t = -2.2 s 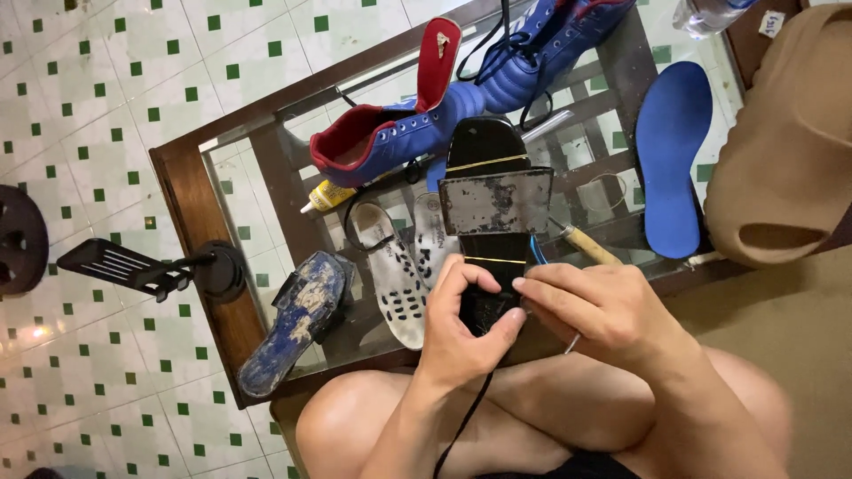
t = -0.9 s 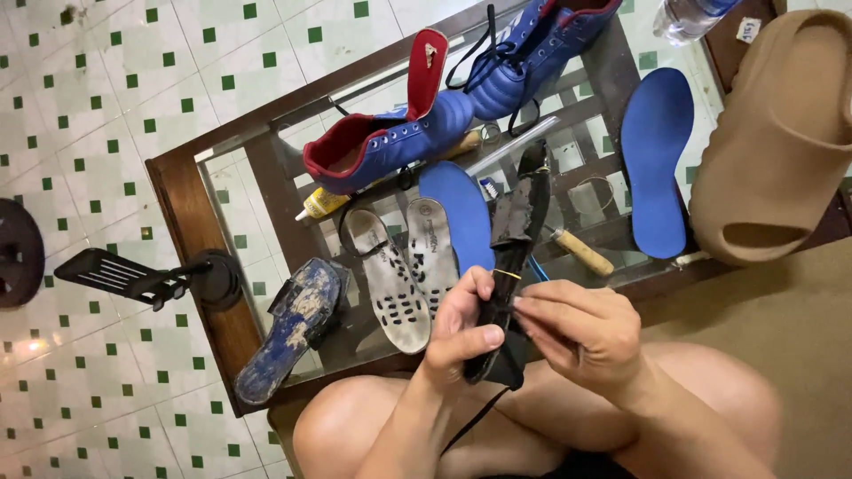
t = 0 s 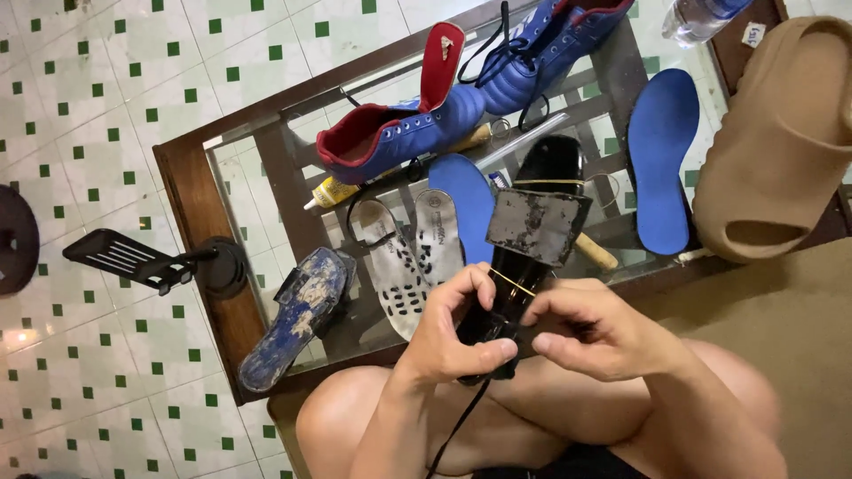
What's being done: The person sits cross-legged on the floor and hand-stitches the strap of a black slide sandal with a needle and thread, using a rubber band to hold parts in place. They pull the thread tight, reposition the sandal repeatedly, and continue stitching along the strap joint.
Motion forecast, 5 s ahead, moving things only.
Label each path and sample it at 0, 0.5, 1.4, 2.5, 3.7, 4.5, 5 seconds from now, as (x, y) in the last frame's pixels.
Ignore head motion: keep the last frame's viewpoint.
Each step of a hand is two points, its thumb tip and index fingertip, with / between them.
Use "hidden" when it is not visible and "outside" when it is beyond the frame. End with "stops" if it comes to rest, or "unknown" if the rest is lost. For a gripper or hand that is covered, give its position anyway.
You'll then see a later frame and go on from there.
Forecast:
black slide sandal with worn gray strap and rubber bands: (528, 253) (541, 244) (502, 240) (558, 256) (558, 263) (565, 279) (497, 270)
long black thread: (462, 418) (464, 417) (479, 412) (478, 414) (479, 416) (469, 423) (529, 339)
thin metal needle tool: hidden hidden hidden (573, 351) (556, 349) (598, 330) hidden
left hand: (518, 349)/(484, 313) (517, 346)/(492, 311) (532, 314)/(498, 321) (527, 337)/(518, 330) (537, 321)/(523, 324) (532, 329)/(524, 336) (470, 325)/(465, 326)
right hand: (541, 338)/(531, 334) (544, 342)/(538, 342) (546, 339)/(538, 348) (561, 349)/(551, 340) (540, 326)/(553, 331) (569, 324)/(590, 333) outside

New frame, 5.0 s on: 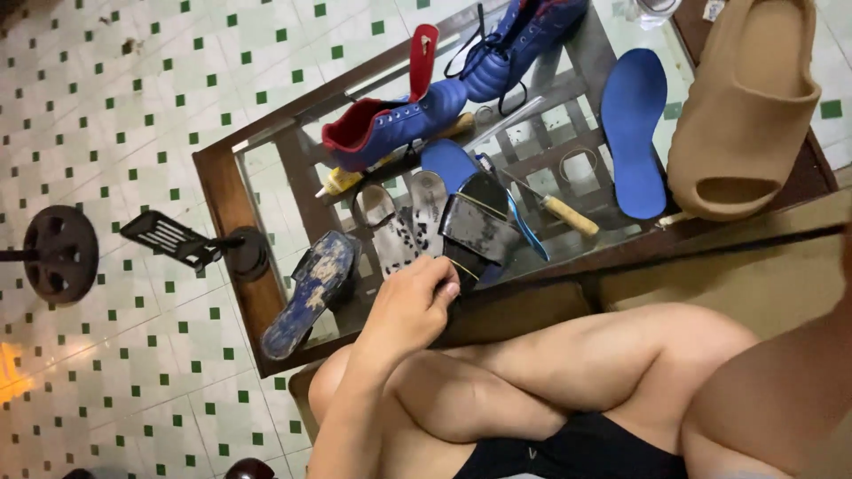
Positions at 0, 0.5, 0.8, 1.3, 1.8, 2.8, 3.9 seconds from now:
black slide sandal with worn gray strap and rubber bands: (473, 237) (391, 183) (463, 192) (481, 193) (484, 189) (469, 190) (499, 199)
long black thread: (510, 303) (558, 236) (719, 164) (719, 164) (699, 155) (690, 156) (705, 154)
thin metal needle tool: hidden hidden hidden hidden (524, 275) (499, 317) (558, 267)
left hand: (451, 286)/(447, 288) (397, 236)/(400, 240) (458, 251)/(448, 240) (464, 241)/(468, 236) (477, 251)/(471, 239) (465, 262)/(461, 244) (474, 261)/(480, 245)
right hand: (841, 152)/(809, 147) (814, 228)/(795, 214) (501, 278)/(499, 245) (515, 256)/(516, 266) (503, 242)/(500, 240) (486, 276)/(480, 262) (537, 241)/(536, 238)

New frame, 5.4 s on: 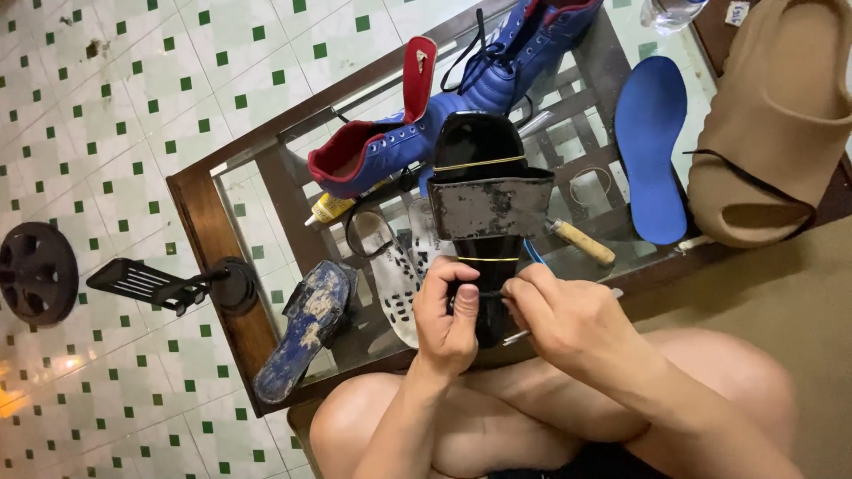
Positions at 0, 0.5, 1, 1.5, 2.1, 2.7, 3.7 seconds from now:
black slide sandal with worn gray strap and rubber bands: (486, 224) (482, 226) (486, 229) (514, 228) (497, 230) (514, 224) (489, 221)
long black thread: (748, 177) (750, 180) (753, 177) (753, 177) (753, 177) (753, 177) (533, 291)
thin metal needle tool: (612, 293) (521, 330) hidden hidden hidden hidden hidden
left hand: (467, 279)/(479, 276) (462, 269)/(473, 268) (474, 295)/(478, 291) (502, 280)/(498, 288) (523, 285)/(512, 294) (485, 278)/(495, 258) (491, 289)/(468, 275)
right hand: (514, 291)/(511, 287) (516, 295)/(522, 286) (523, 293)/(503, 275) (522, 261)/(550, 304) (503, 251)/(530, 298) (536, 251)/(573, 308) (535, 280)/(528, 302)

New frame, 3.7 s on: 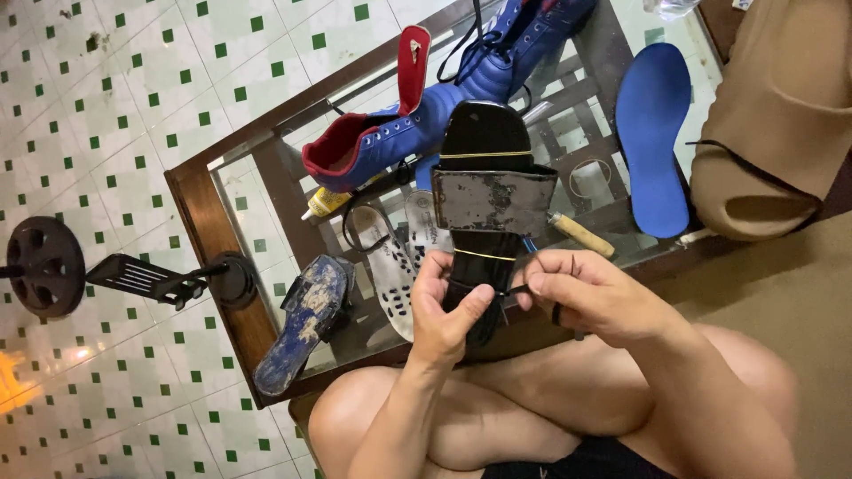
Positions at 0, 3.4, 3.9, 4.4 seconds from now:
black slide sandal with worn gray strap and rubber bands: (487, 217) (189, 384) (208, 414) (368, 401)
long black thread: (532, 289) hidden hidden (652, 445)
left hand: (489, 287)/(466, 272) (244, 416)/(239, 394) (259, 438)/(256, 418) (386, 456)/(380, 430)

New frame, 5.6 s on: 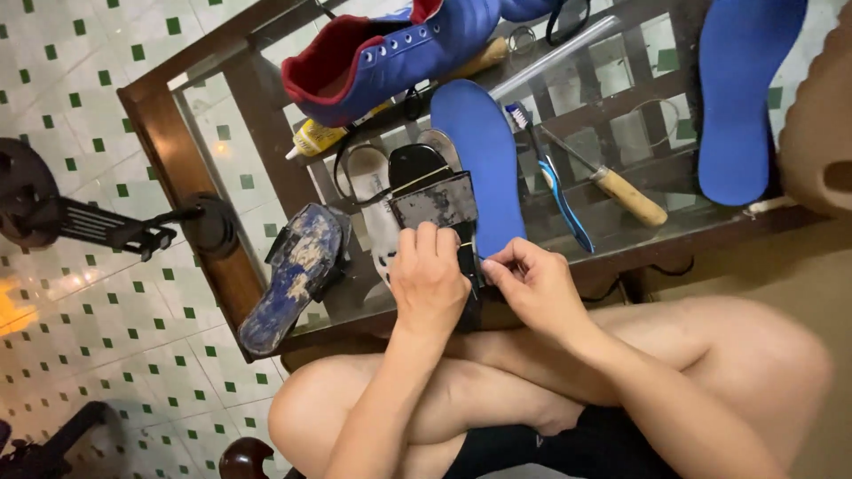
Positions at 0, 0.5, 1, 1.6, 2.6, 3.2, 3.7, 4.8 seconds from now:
black slide sandal with worn gray strap and rubber bands: (435, 220) (435, 212) (434, 217) (444, 229) (448, 227) (451, 227) (450, 236) (436, 240)
long black thread: (626, 277) (597, 269) (601, 274) (622, 286) (622, 286) (622, 286) (622, 286) (566, 359)
left hand: (450, 236)/(450, 246) (453, 230)/(455, 234) (445, 234)/(450, 242) (453, 256)/(457, 243) (470, 270)/(471, 237) (465, 255)/(471, 243) (458, 260)/(459, 247) (465, 282)/(454, 257)
right hand: (489, 269)/(489, 270) (490, 262)/(488, 265) (492, 263)/(487, 265) (487, 262)/(486, 269) (482, 261)/(482, 256) (500, 252)/(487, 245) (485, 279)/(478, 255) (465, 225)/(486, 219)

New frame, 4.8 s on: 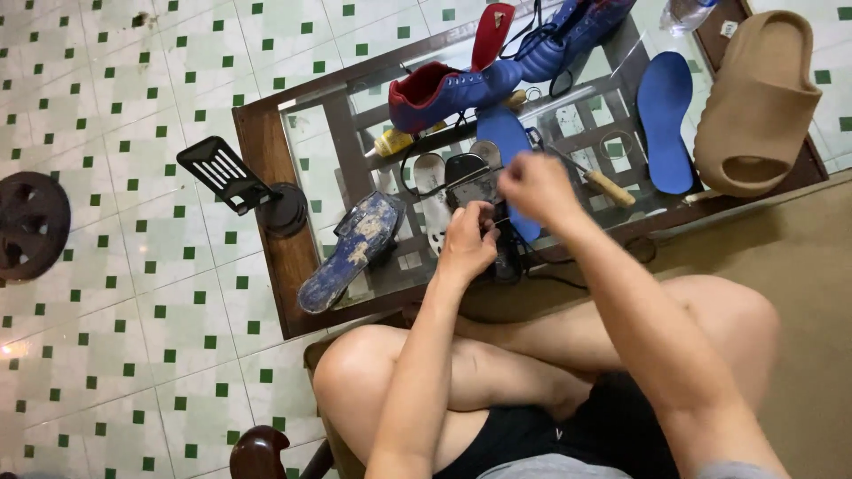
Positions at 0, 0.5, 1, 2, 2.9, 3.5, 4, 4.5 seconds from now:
long black thread: (572, 277) (637, 213) (698, 153) (686, 213) (631, 202) (598, 191) (502, 216) hidden
thin metal needle tool: hidden hidden hidden hidden (494, 218) (493, 211) (582, 199) (581, 227)
left hand: (495, 236)/(489, 214) (496, 231)/(495, 214) (496, 230)/(495, 215) (507, 221)/(506, 217) (493, 216)/(490, 210) (495, 212)/(489, 208) (491, 207)/(490, 207) (483, 217)/(489, 203)

